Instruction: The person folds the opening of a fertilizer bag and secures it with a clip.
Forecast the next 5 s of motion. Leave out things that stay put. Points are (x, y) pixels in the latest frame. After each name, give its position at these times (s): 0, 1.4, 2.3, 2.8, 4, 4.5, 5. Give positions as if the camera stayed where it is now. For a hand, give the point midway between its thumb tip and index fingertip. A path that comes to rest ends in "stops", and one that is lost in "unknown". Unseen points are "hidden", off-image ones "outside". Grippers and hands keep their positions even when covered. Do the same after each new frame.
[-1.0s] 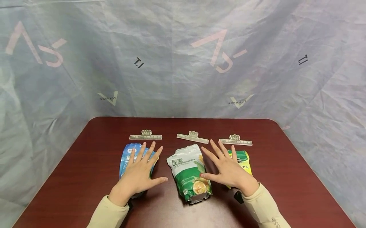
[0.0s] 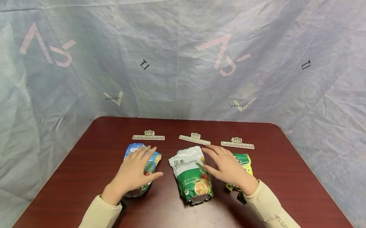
left hand: (159, 160) (134, 152) (127, 151) (125, 152) (126, 150) stops
right hand: (203, 158) (171, 154) (159, 151) (157, 152) (154, 150) stops

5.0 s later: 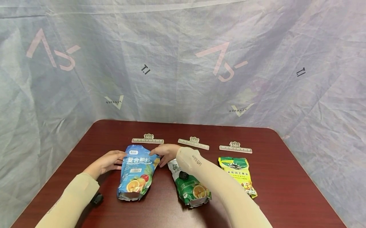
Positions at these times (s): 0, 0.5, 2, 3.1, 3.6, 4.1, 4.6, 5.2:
blue fertilizer bag: (137, 172) (137, 171) (137, 171) (136, 172) (137, 171) (138, 170) (140, 169) (143, 166)
left hand: (127, 155) (128, 155) (127, 152) (125, 152) (125, 150) (126, 149) (127, 148) (129, 146)
right hand: (151, 153) (151, 153) (153, 155) (151, 154) (152, 152) (154, 151) (156, 150) (159, 148)

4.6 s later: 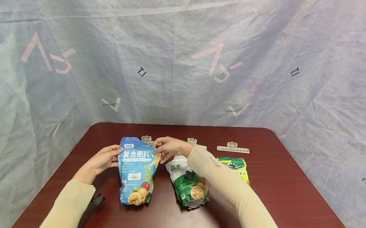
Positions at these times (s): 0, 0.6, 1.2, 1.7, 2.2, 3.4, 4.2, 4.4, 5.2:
blue fertilizer bag: (137, 170) (140, 168) (143, 165) (145, 162) (147, 161) stops
left hand: (124, 150) (126, 148) (127, 146) (128, 145) (130, 144) (132, 142) (130, 140) (129, 138) (132, 135)
right hand: (154, 151) (156, 149) (158, 148) (161, 146) (163, 145) stops

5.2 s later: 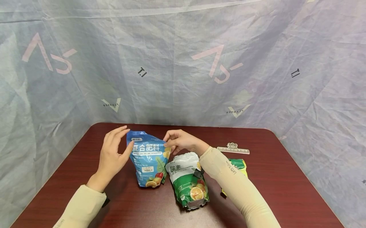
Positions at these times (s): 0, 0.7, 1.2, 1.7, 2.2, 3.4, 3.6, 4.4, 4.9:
left hand: (131, 136) (141, 144) (145, 147) unknown

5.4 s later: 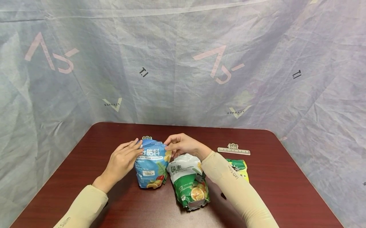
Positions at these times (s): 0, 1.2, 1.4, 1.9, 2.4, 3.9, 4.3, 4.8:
left hand: (143, 152) (141, 157) stops
right hand: (165, 149) (167, 150) (167, 150) (166, 151) (166, 151) (155, 155) (151, 157) (152, 158)

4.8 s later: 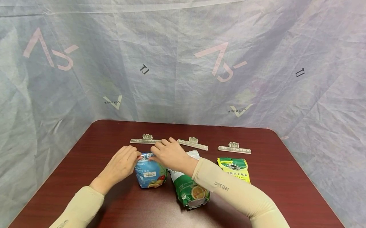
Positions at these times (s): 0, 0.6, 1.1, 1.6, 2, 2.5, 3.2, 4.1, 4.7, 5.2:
right hand: (152, 157) (153, 157) (154, 156) (159, 156) (163, 156) (165, 156) stops

